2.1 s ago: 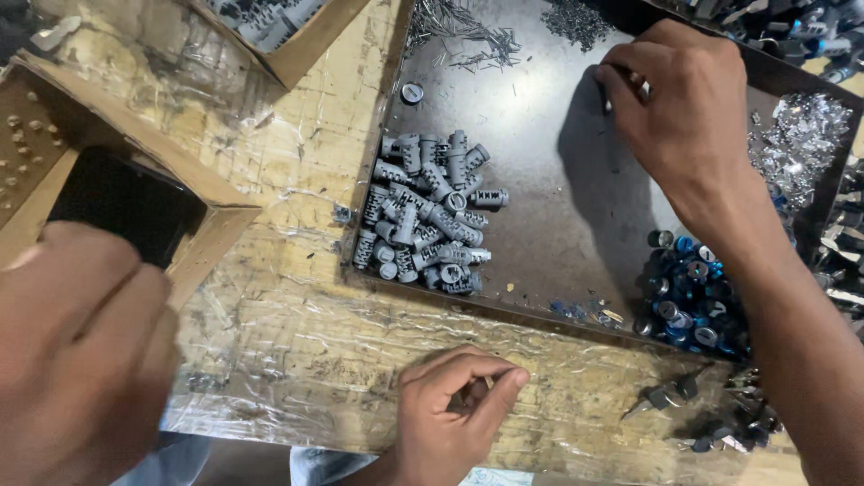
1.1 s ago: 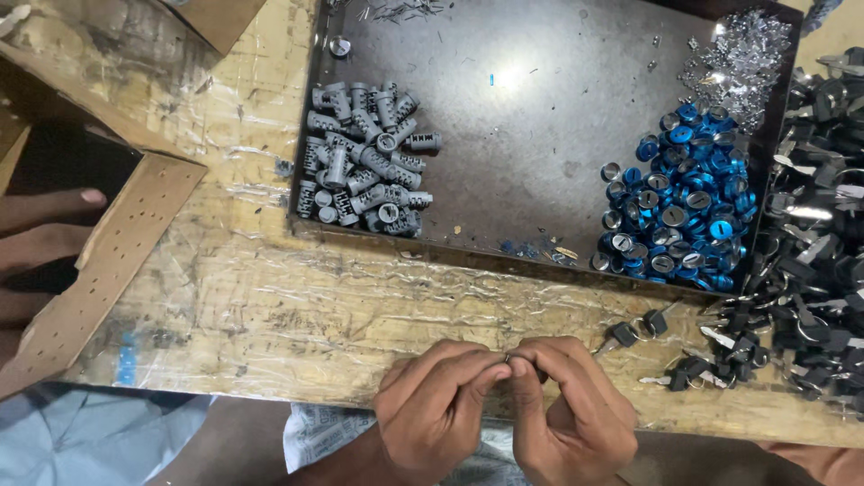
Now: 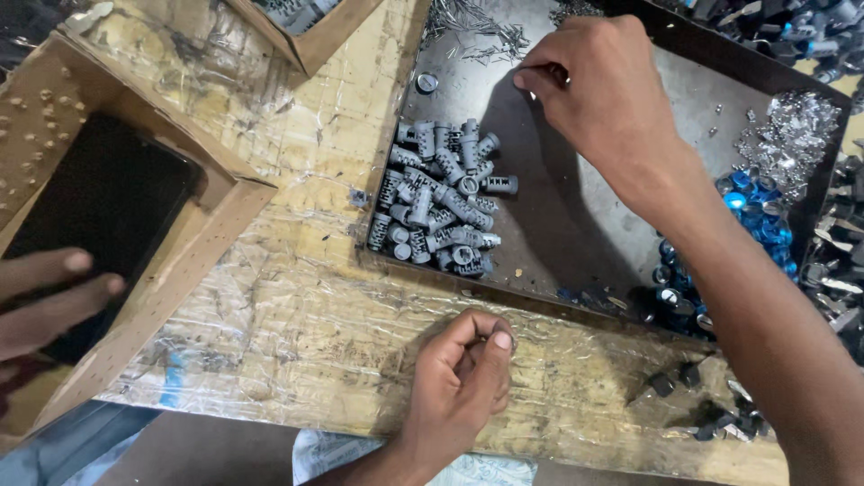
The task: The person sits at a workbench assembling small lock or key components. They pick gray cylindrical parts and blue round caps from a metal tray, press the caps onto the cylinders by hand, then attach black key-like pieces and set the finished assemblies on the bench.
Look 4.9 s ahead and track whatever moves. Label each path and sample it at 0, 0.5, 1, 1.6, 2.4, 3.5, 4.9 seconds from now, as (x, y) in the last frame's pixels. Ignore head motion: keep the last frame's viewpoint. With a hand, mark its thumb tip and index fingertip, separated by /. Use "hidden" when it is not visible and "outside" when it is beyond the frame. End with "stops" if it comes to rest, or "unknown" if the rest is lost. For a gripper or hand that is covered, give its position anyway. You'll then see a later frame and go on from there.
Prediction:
gray lock cylinder: hidden hidden hidden hidden (591, 264) (531, 387) (506, 352)
left hand: (504, 345)/(508, 351) (498, 339)/(507, 351) (512, 370)/(521, 375) (534, 368)/(539, 374) (494, 334)/(502, 352) (520, 382)/(508, 385) (505, 353)/(503, 349)
right hand: (529, 80)/(529, 75) (535, 355)/(546, 354) (522, 382)/(539, 387) (552, 382)/(557, 353) (595, 284)/(593, 245) (529, 395)/(552, 376) (632, 213)/(642, 221)

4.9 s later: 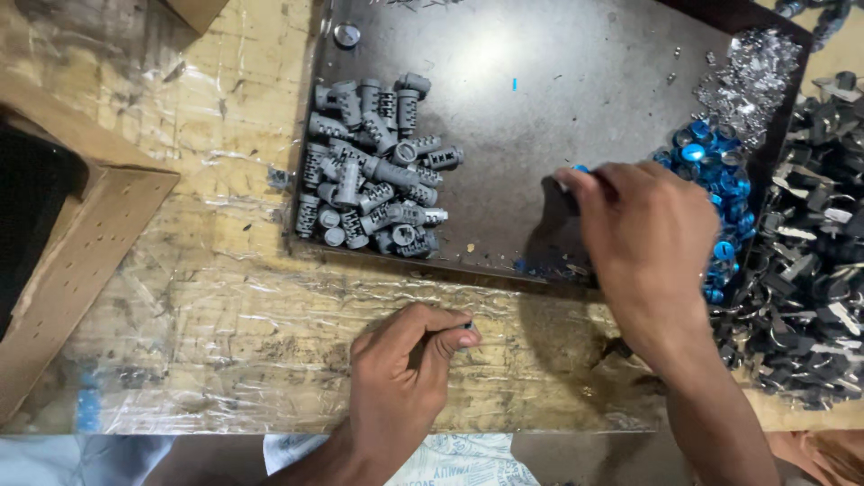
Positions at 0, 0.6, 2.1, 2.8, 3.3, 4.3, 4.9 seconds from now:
gray lock cylinder: (466, 327) (501, 411) (478, 398) (483, 424) (463, 420) (461, 407) (481, 424)
blue round cap: (579, 173) (508, 407) (489, 397) (492, 421) (470, 419) (469, 405) (503, 418)
pair of black-headed keys on a ring: (621, 347) (621, 347) (544, 410) (536, 433) (512, 438) (487, 425) (515, 416)
left hand: (465, 328)/(463, 323) (493, 399)/(478, 389) (480, 402)/(477, 375) (479, 414)/(478, 385) (435, 405)/(461, 383) (426, 409)/(441, 374) (475, 368)/(464, 393)
right hand: (588, 171)/(599, 178) (507, 405)/(517, 384) (548, 401)/(555, 377) (534, 425)/(545, 398) (521, 410)/(511, 394) (483, 387)/(471, 373) (525, 381)/(505, 376)

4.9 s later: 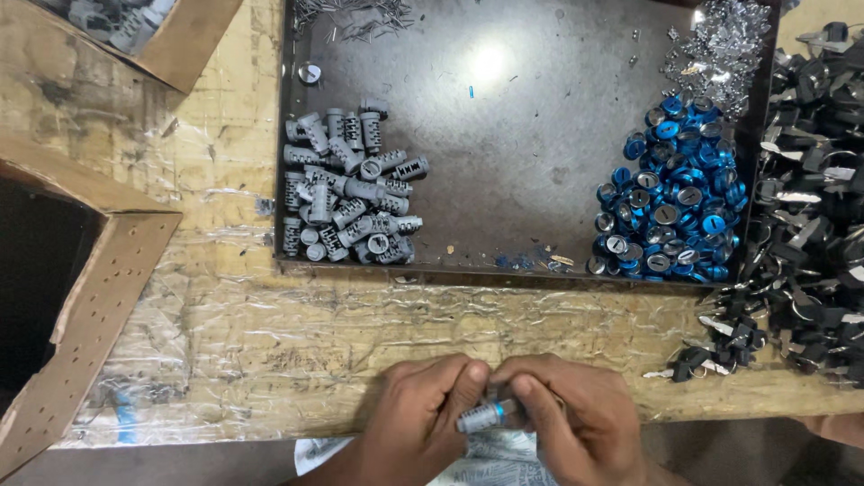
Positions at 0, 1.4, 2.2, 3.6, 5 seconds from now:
gray lock cylinder: (478, 418) (492, 327) stops
blue round cap: (499, 412) (509, 320) stops
pair of black-headed keys on a ring: (517, 410) (531, 311) stops
left hand: (480, 367)/(475, 393) (463, 344)/(453, 337) (452, 363)/(474, 355) (455, 341)/(457, 346) (476, 354)/(474, 359)
right hand: (529, 376)/(510, 372) (662, 67)/(646, 54) (465, 339)/(469, 327) (520, 193)/(511, 200) (595, 210)/(578, 201)

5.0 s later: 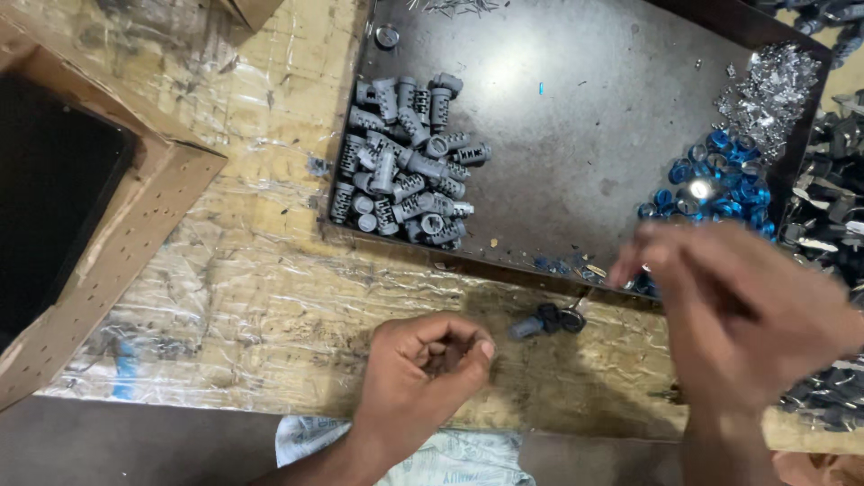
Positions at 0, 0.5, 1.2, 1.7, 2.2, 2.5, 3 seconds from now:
thin metal pin: hidden (489, 379) (477, 358) (507, 357) (519, 383) (522, 387) (520, 373)
left hand: (492, 354)/(489, 359) (516, 369)/(512, 360) (502, 355)/(498, 351) (490, 353)/(504, 349) (506, 372)/(516, 374) (504, 374)/(516, 375) (510, 377)/(518, 378)
right hand: (646, 229)/(631, 218) (534, 80)/(524, 62) (539, 86)/(535, 73) (513, 353)/(527, 353) (519, 382)/(542, 384) (511, 393)/(530, 392) (523, 386)/(539, 366)

